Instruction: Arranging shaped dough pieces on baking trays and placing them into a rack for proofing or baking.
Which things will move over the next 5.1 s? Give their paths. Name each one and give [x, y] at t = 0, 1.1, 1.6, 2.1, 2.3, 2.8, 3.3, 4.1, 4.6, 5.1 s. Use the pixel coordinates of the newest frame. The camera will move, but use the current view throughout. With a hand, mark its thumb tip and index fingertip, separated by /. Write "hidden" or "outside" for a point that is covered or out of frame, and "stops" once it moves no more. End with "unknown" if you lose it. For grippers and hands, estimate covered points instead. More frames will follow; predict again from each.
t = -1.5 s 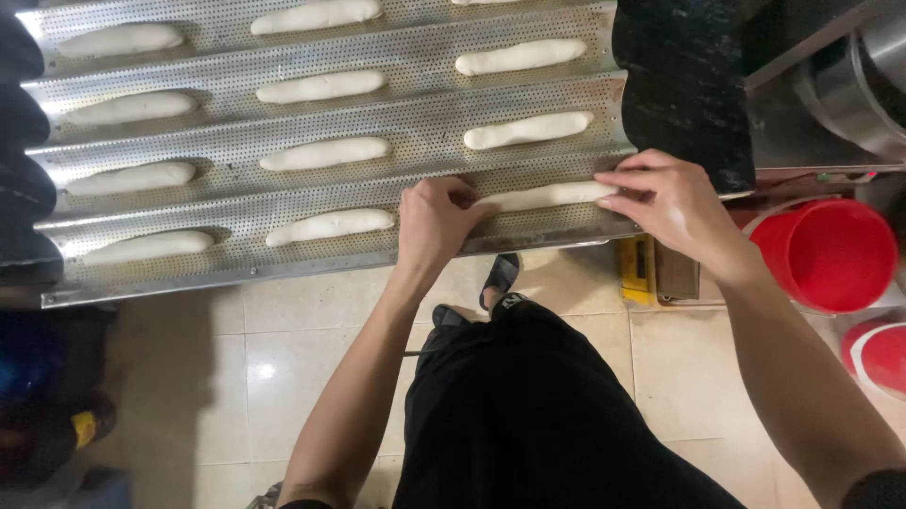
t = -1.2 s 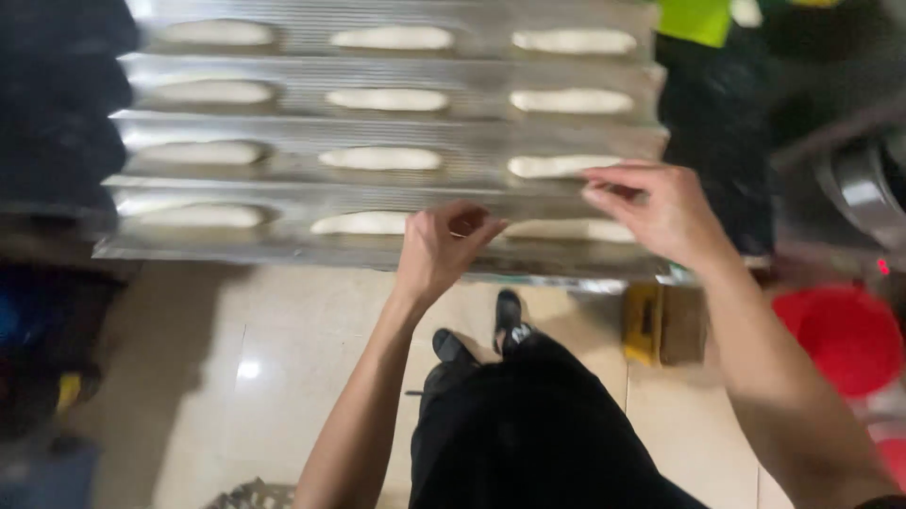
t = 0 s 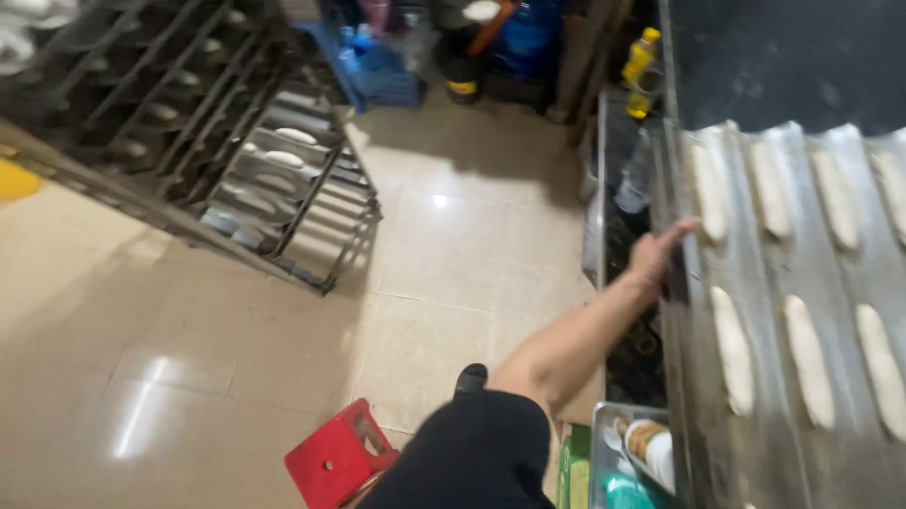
perforated metal baguette tray: [807, 361] [393, 179] [385, 173] [399, 187] [373, 181] [267, 146] [292, 176] hidden hidden hidden
perforated metal baguette tray: hidden hidden hidden hidden hidden hidden [315, 179] [291, 177] [424, 245] [622, 311]
shaped dough piece: hidden hidden [439, 266] [421, 270] [415, 272] [231, 198] hidden hidden hidden hidden
shaped dough piece: hidden hidden hidden hidden hidden hidden hidden hidden [359, 142] [660, 104]
shaped dough piece: hidden hidden hidden hidden hidden hidden hidden hidden [351, 176] [614, 136]
shaped dough piece: hidden hidden hidden hidden hidden hidden hidden hidden [332, 202] [564, 153]
shaped dough piece: hidden hidden hidden hidden hidden hidden hidden hidden [314, 225] [518, 165]
shaped dough piece: hidden hidden hidden hidden hidden hidden hidden hidden [296, 246] [470, 176]
shaped dough piece: hidden hidden hidden hidden hidden hidden hidden hidden [450, 186] [746, 264]
shaped dough piece: hidden hidden hidden hidden hidden hidden hidden hidden [444, 219] [689, 301]
shaped dough piece: hidden hidden hidden hidden hidden hidden hidden hidden [420, 241] [622, 303]
shaped dough piece: hidden hidden hidden hidden hidden hidden hidden hidden [387, 240] [559, 267]
shaped dough piece: hidden hidden hidden hidden hidden hidden hidden hidden [369, 281] [499, 299]
shaped dough piece: hidden hidden hidden hidden hidden hidden hidden [304, 120] [531, 208] [836, 412]
shaped dough piece: hidden hidden hidden hidden hidden hidden hidden [294, 140] [515, 238] [757, 432]
shaped dough piece: hidden hidden hidden hidden hidden hidden hidden [285, 164] [503, 270] [686, 458]
shaped dough piece: hidden hidden hidden hidden hidden hidden hidden [272, 187] [476, 295] [611, 454]
shaped dough piece: hidden hidden hidden hidden hidden hidden hidden [256, 202] [351, 282] [540, 444]
left hand: [704, 222]/[684, 240] [262, 228]/[290, 224] [267, 230]/[292, 225] [260, 231]/[285, 228] [233, 219]/[268, 215] [249, 257]/[235, 247] [246, 260]/[240, 261] [247, 248]/[229, 243] unknown

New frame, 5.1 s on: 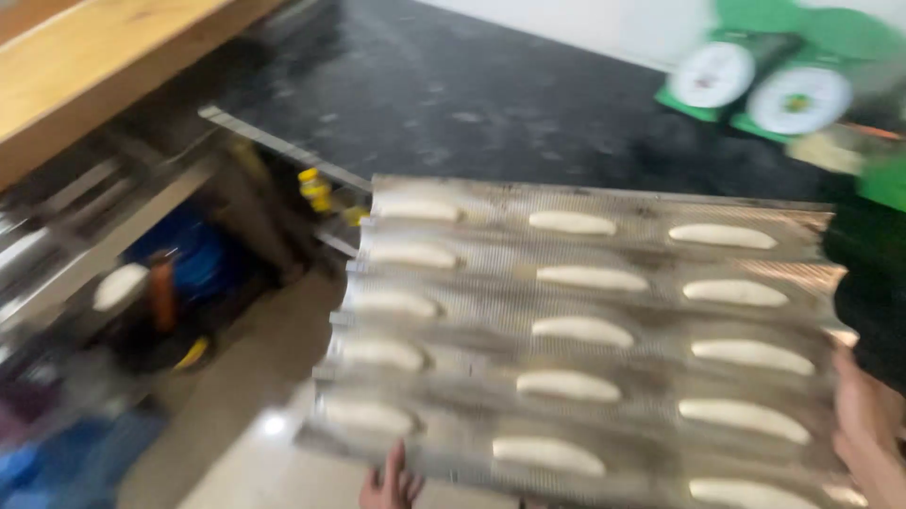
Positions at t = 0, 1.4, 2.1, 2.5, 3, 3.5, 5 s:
perforated metal baguette tray: [582, 332] [704, 229] stops
shaped dough piece: [420, 211] [590, 123] [599, 115] [591, 123] stops
shaped dough piece: [411, 254] [575, 149] [575, 149] [575, 149] [582, 146] [581, 152] [574, 143]
shaped dough piece: [394, 303] [557, 187] [557, 187] [557, 187] [557, 187] [557, 187] [561, 170]
shaped dough piece: [379, 353] [543, 216] stops
shaped dough piece: [368, 416] [528, 246] stops
shaped dough piece: [573, 223] [711, 160] stops
shaped dough piece: [592, 277] [720, 192] stops
shaped dough piece: [582, 331] [714, 228] stops
shaped dough piece: [568, 385] [690, 254] stops
shaped dough piece: [548, 455] [669, 298] stops
shaped dough piece: [722, 236] [825, 200] stops
shaped dough piece: [735, 293] [824, 236] stops
shaped dough piece: [752, 355] [827, 280] stops
shaped dough piece: [743, 417] [807, 304] stops
shaped dough piece: [753, 495] hidden hidden [807, 358] stops
left hand: [412, 424]/[391, 440] [590, 104]/[585, 121] [582, 109]/[575, 110] [560, 97]/[554, 100] [583, 128]/[579, 134] [562, 144]/[554, 141] [532, 152]/[520, 154]
right hand: [841, 342]/[836, 375] [580, 118]/[587, 110] [616, 117]/[617, 110] [586, 125]/[583, 119] [590, 143]/[594, 137] [604, 149]/[607, 144] [577, 178]/[578, 174]

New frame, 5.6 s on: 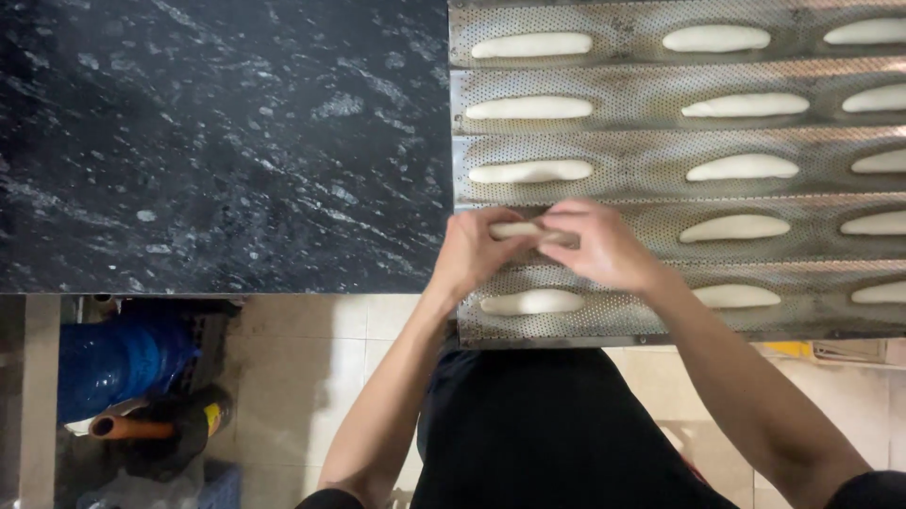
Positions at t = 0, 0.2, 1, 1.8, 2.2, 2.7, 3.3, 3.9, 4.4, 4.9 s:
shaped dough piece: [532, 301] [532, 301] [532, 301] [538, 304] [536, 304] [539, 305] [566, 290] stops
shaped dough piece: [716, 38] [716, 38] [716, 38] hidden hidden hidden [697, 37] outside [711, 37] [715, 37]
left hand: [539, 241]/[531, 222] [540, 227]/[534, 214] [496, 239]/[473, 230] [531, 303]/[522, 301] [522, 315]/[523, 298] [490, 305]/[482, 293] [696, 54]/[677, 72] outside [667, 38]/[632, 37] [773, 64]/[742, 94]
right hand: [544, 247]/[539, 225] [554, 244]/[540, 223] [597, 236]/[594, 223] [539, 318]/[530, 293] [565, 319]/[554, 289] [597, 311]/[593, 297] [682, 49]/[681, 29] [775, 15]/outside [773, 40]/[770, 24] [745, 105]/[731, 92]

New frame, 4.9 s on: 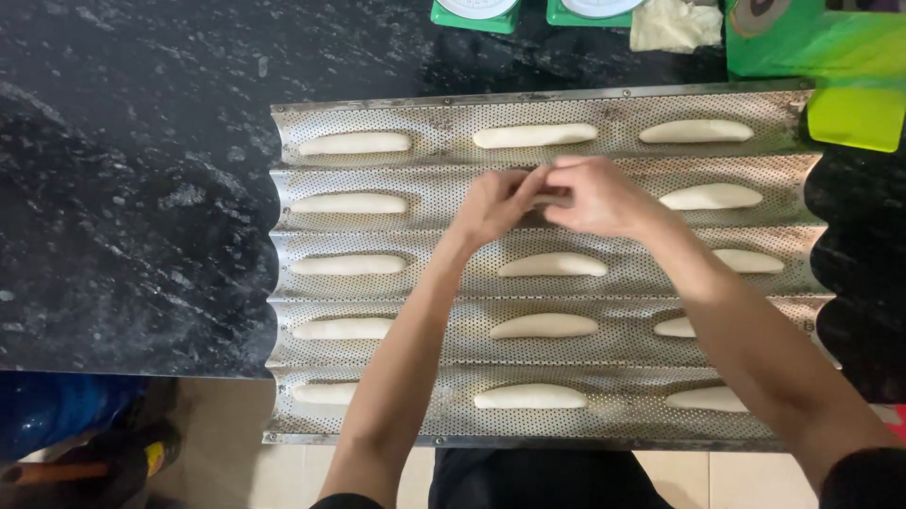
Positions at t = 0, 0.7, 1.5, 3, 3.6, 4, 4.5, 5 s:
shaped dough piece: [549, 198] [542, 202] [531, 202] stops
shaped dough piece: [552, 264] [552, 264] [548, 263] [531, 264] stops
shaped dough piece: [529, 397] [529, 397] [529, 397] [529, 397] [529, 397] [497, 402] [522, 409] [521, 413]
left hand: [551, 178]/[545, 198] [519, 201]/[500, 210] [546, 250]/[542, 265] [553, 344]/[539, 325] [491, 335]/[469, 323] [490, 391]/[488, 380] [532, 429]/[527, 400] [483, 405]/[465, 388]
right hand: [544, 209]/[536, 194] [573, 207]/[577, 194] [545, 280]/[538, 262] [569, 344]/[564, 321] [583, 338]/[579, 323] [508, 416]/[505, 400] [557, 423]/[545, 387] [580, 412]/[576, 387]

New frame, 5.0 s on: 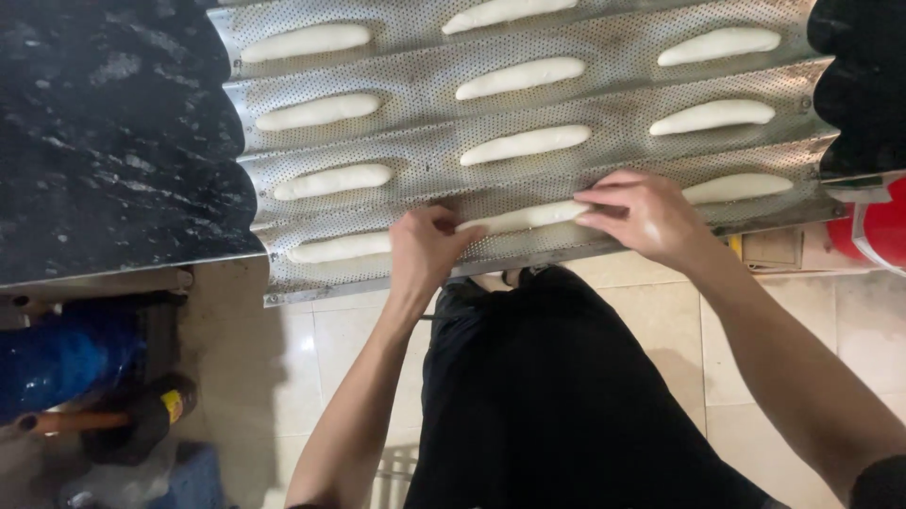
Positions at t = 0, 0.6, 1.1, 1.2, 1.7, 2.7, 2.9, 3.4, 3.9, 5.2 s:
shaped dough piece: [718, 45] [718, 45] [718, 45] [718, 45] [718, 45] [718, 45] [718, 45] [687, 41] [758, 2] [798, 17]
shaped dough piece: [712, 116] [712, 116] [712, 116] [712, 116] [712, 116] [712, 116] [712, 116] [712, 116] [712, 116] [737, 91]
left hand: [484, 231]/[463, 224] outside outside outside outside outside outside [699, 7]/[679, 18] outside/[747, 1] [763, 85]/[741, 77]
right hand: [581, 218]/[575, 197] outside outside outside outside outside outside [694, 60]/[683, 46] [778, 28]/[760, 2] [763, 110]/[753, 89]

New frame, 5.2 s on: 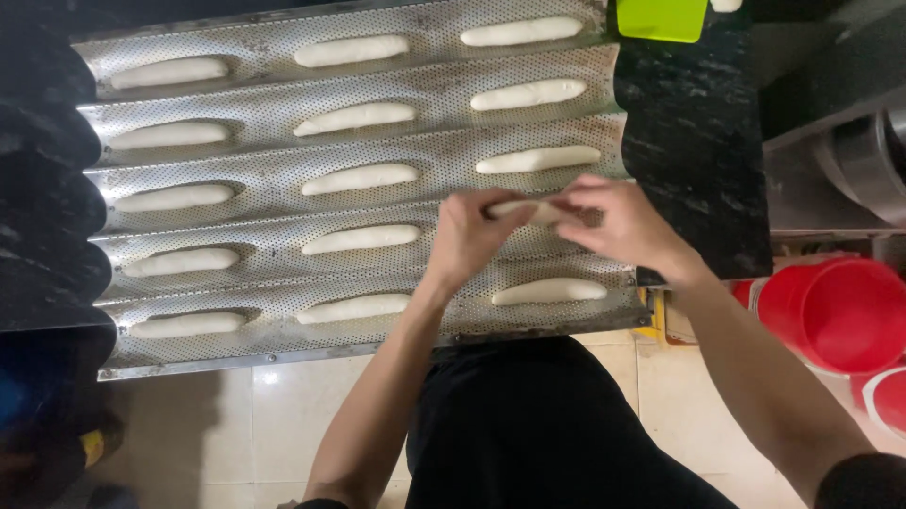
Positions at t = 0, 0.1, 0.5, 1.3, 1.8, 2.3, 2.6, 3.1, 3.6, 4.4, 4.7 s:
perforated metal baguette tray: hidden hidden hidden hidden hidden hidden hidden hidden outside outside [330, 398]
shaped dough piece: [535, 211] [557, 207] [547, 218] [545, 228] [545, 228] [545, 228] hidden hidden hidden hidden hidden
left hand: [535, 215]/[529, 201] [545, 201]/[541, 199] [507, 225]/[481, 222] [557, 289]/[546, 288] [558, 295]/[548, 277] [498, 306]/[473, 293] [328, 397]/[341, 388] outside outside outside outside
right hand: [555, 230]/[551, 209] [579, 226]/[564, 194] [594, 226]/[591, 206] [554, 313]/[542, 297] [594, 304]/[585, 274] [603, 282]/[599, 261] [329, 350]/[319, 341] outside outside [353, 387]/[384, 381] [571, 311]/[574, 307]

